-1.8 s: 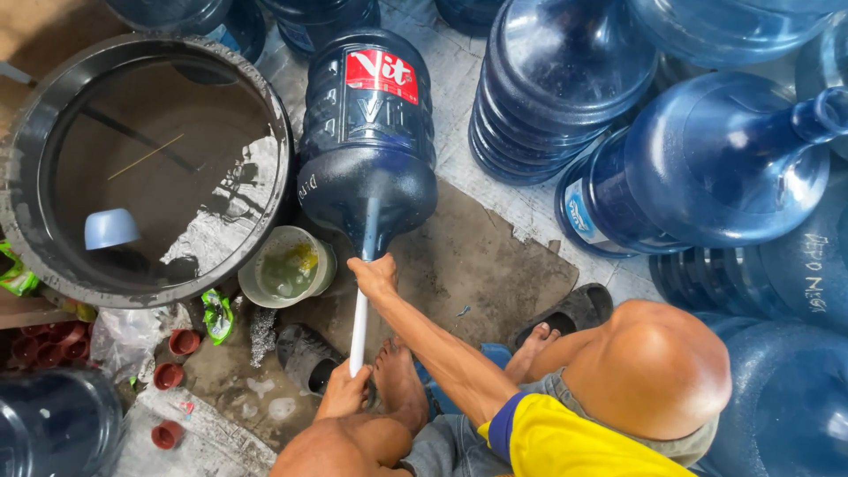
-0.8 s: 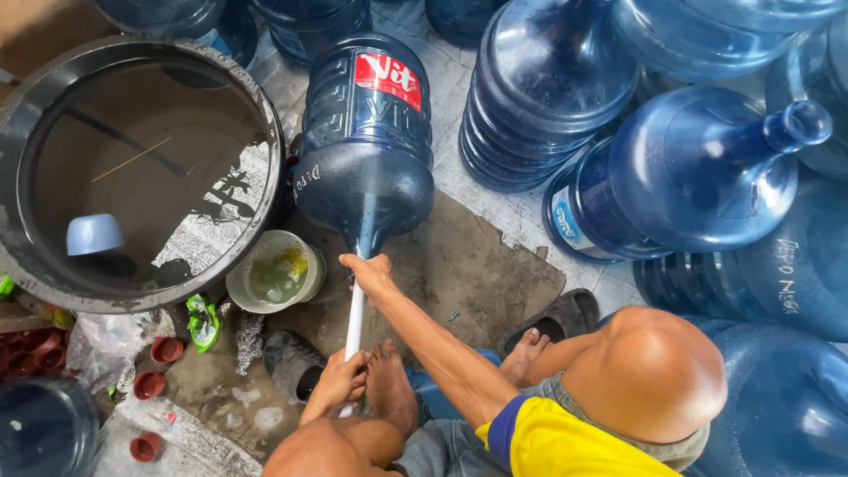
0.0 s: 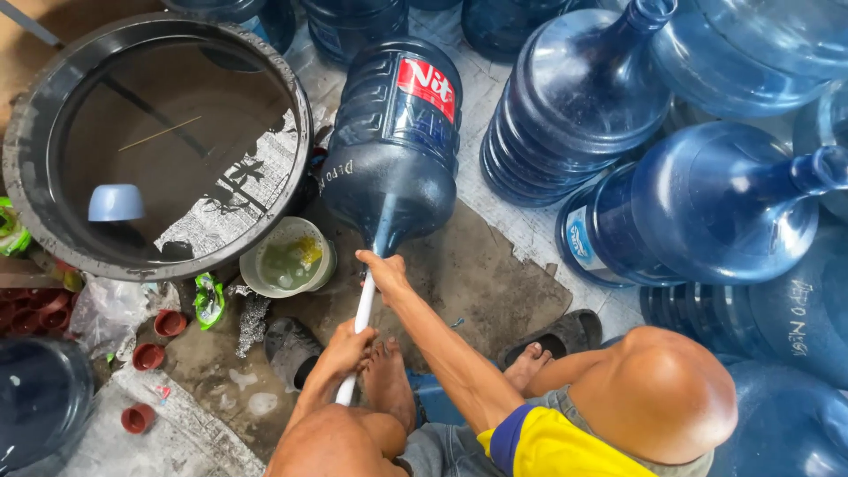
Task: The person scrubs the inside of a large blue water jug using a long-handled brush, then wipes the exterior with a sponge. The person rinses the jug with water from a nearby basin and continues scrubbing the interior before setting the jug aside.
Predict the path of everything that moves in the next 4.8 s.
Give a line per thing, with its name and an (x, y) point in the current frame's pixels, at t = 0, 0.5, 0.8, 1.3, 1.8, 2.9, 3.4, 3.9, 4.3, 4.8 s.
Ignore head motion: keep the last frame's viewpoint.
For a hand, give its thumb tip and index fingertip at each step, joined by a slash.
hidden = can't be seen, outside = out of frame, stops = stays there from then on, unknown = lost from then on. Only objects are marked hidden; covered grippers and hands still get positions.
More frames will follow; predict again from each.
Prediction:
left hand: (375, 331)/(370, 337) (380, 347)/(376, 355) (385, 306)/(381, 315) (380, 309)/(379, 334) (382, 319)/(378, 336) (384, 321)/(381, 328) (378, 322)/(378, 328) (381, 330)/(377, 336) (383, 330)/(379, 332) (382, 332)/(377, 339)

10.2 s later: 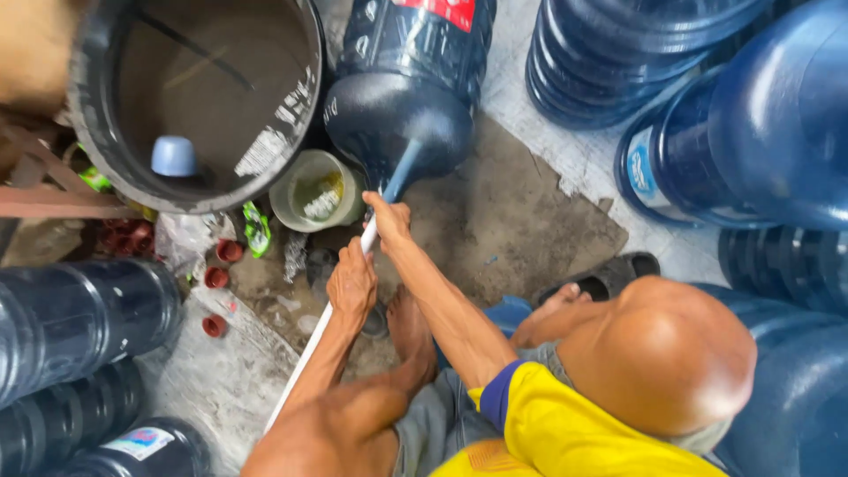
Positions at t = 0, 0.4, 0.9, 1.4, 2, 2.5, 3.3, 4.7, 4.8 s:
blue water jug with red Vit label: (408, 69) (397, 82) (392, 87) (402, 91) (401, 87) (393, 75) (384, 52) (405, 29) (403, 33)
long white-handled brush: (347, 276) (375, 251) (375, 247) (375, 243) (370, 243) (367, 239) (373, 233) (378, 219) (375, 223)
left hand: (370, 254)/(362, 244) (378, 258)/(385, 265) (381, 249)/(388, 270) (375, 246)/(374, 254) (373, 254)/(371, 251) (365, 257)/(363, 253) (363, 254)/(365, 285) (387, 253)/(377, 259) (377, 252)/(371, 263)
right hand: (362, 193)/(377, 206) (363, 208)/(380, 218) (354, 211)/(389, 219) (366, 214)/(381, 216) (363, 211)/(369, 214) (357, 199)/(364, 203) (359, 180)/(363, 183) (375, 169)/(379, 169) (372, 174)/(376, 174)

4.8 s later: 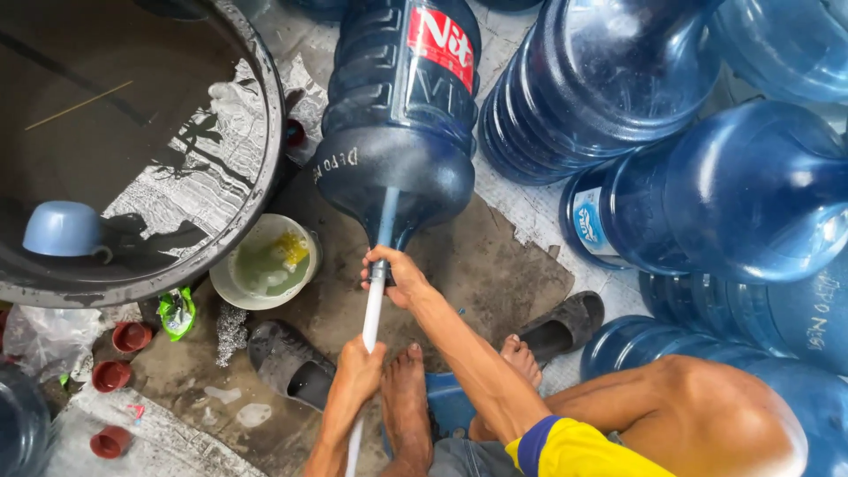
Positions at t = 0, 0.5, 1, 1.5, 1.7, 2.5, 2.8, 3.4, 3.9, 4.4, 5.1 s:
blue water jug with red Vit label: (400, 113) (404, 110) (404, 116) (403, 111) (404, 109) (403, 117) (406, 116) (406, 113) (400, 125) (392, 139) (381, 150)
right hand: (367, 258)/(369, 256) (370, 254)/(372, 253) (367, 255)/(369, 252) (362, 249)/(364, 250) (363, 248)/(366, 248) (366, 253)/(367, 255) (372, 252)/(373, 253) (368, 255)/(367, 259) (371, 263)/(372, 266) (367, 276)/(375, 280) (354, 284)/(362, 285)

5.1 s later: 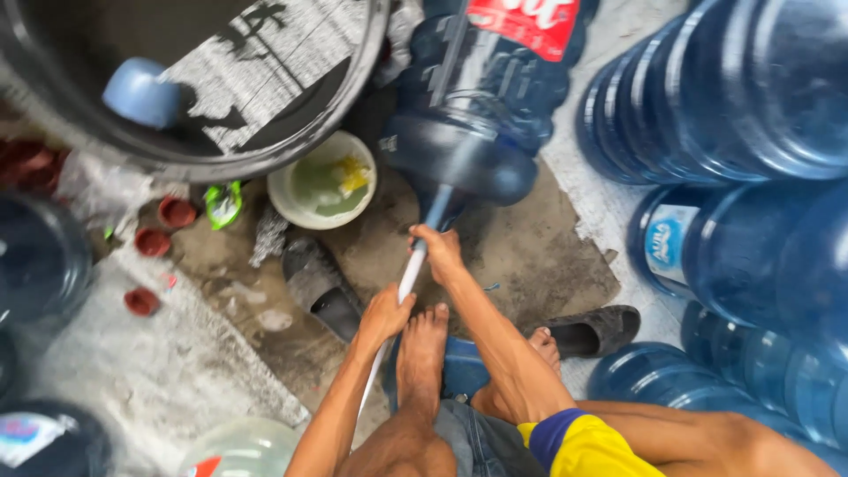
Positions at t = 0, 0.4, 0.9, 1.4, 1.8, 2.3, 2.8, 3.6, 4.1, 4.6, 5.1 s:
blue water jug with red Vit label: (480, 95) (480, 100) (479, 106) (491, 96) (485, 89) (485, 91) (493, 99) (489, 88) (488, 82) stops
long white-handled brush: (409, 278) (416, 314) stops
yellow sponge: (351, 174) (348, 175) (363, 171) (455, 105) (490, 148) (489, 126) (461, 105) (474, 127) (453, 119) (485, 138) (494, 139)
left hand: (412, 297)/(400, 301) (357, 181)/(328, 158) (356, 173)/(356, 145) (464, 124)/(461, 92) (532, 180)/(528, 138) (504, 161)/(505, 127) (478, 133)/(476, 99) (485, 148)/(476, 115) (479, 144)/(466, 105) (521, 165)/(519, 136) (555, 139)/(550, 108)
right hand: (408, 231)/(415, 234) (397, 246)/(407, 249) (401, 253)/(413, 253) (509, 161)/(532, 131) (511, 164)/(524, 129) (517, 173)/(525, 141) (520, 173)/(533, 139) (517, 172)/(534, 138) (516, 170)/(533, 136) (511, 173)/(536, 136) (532, 168)/(554, 143)

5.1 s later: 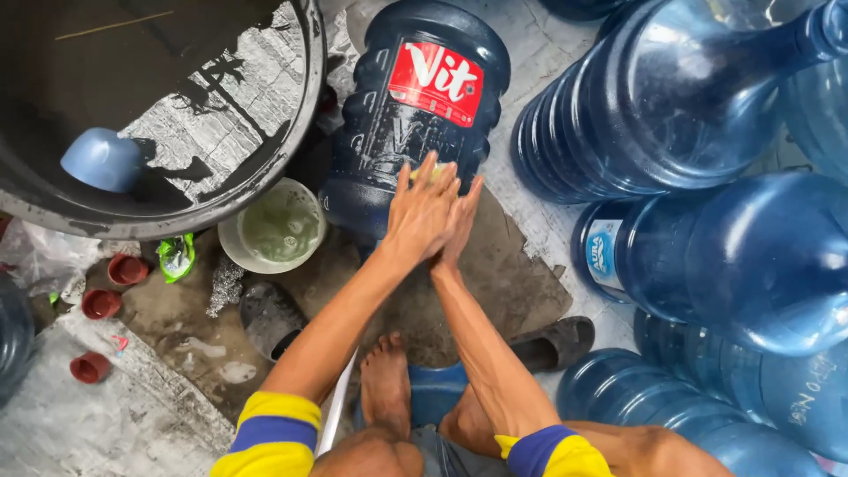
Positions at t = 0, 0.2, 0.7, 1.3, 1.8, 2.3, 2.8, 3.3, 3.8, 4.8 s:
blue water jug with red Vit label: (413, 125) (408, 120) (419, 125) (413, 133) (418, 137) (425, 147) (425, 148) (425, 139) stops
yellow sponge: (428, 175) (467, 108) (401, 127) (396, 162) (418, 167) (413, 178) (422, 154) (419, 170) (430, 148) (402, 176)
left hand: (478, 172)/(472, 145) (485, 136)/(483, 106) (424, 161)/(410, 122) (411, 180)/(407, 149) (428, 192)/(431, 161) (412, 199)/(407, 150) (404, 203)/(397, 152) (401, 198)/(400, 160) (396, 194)/(397, 160) (380, 193)/(364, 165)
right hand: (460, 199)/(478, 176) (450, 197)/(478, 176) (451, 203)/(472, 176) (450, 202)/(462, 173) (450, 204)/(463, 174) (421, 189)/(413, 153) (419, 182)/(419, 146) (423, 187)/(418, 156) (429, 166)/(429, 135) (404, 194)/(402, 166)

